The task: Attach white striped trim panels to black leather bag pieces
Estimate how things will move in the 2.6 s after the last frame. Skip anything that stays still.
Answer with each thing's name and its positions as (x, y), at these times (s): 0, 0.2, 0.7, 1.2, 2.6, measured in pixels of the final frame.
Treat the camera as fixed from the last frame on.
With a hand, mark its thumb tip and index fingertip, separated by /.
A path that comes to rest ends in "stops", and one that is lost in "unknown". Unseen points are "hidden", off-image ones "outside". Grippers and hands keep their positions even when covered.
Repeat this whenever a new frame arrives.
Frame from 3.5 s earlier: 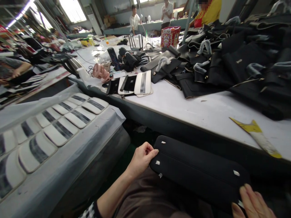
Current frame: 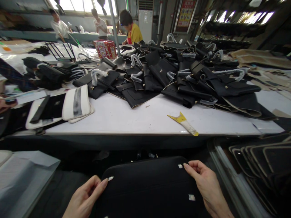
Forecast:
black leather bag with studded base panel: (148, 190) (151, 191) (148, 184) (147, 188) (149, 196)

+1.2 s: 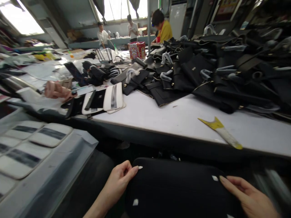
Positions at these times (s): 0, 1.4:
black leather bag with studded base panel: (176, 190) (178, 198)

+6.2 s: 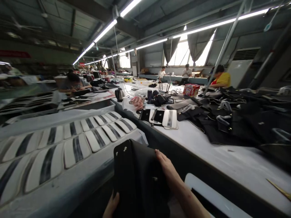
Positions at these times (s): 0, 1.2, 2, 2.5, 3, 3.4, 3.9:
black leather bag with studded base panel: (136, 180) (174, 192) (178, 195) (182, 200) (177, 214) (175, 203) (177, 203)
right hand: (156, 150)/(153, 150) (186, 175)/(186, 175) (187, 171)/(188, 164) (184, 214)/outside outside (182, 166)/(185, 169) (195, 162)/(193, 164)

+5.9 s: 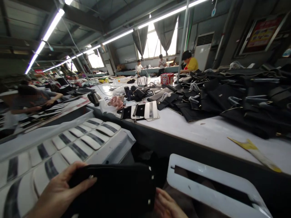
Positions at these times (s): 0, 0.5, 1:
black leather bag with studded base panel: (114, 191) (126, 190) (130, 183)
left hand: (95, 182)/(86, 175) (111, 204)/(108, 182) (120, 172)/(121, 179)
right hand: (160, 194)/(155, 188) (142, 164)/(142, 165) (141, 161)/(143, 169)

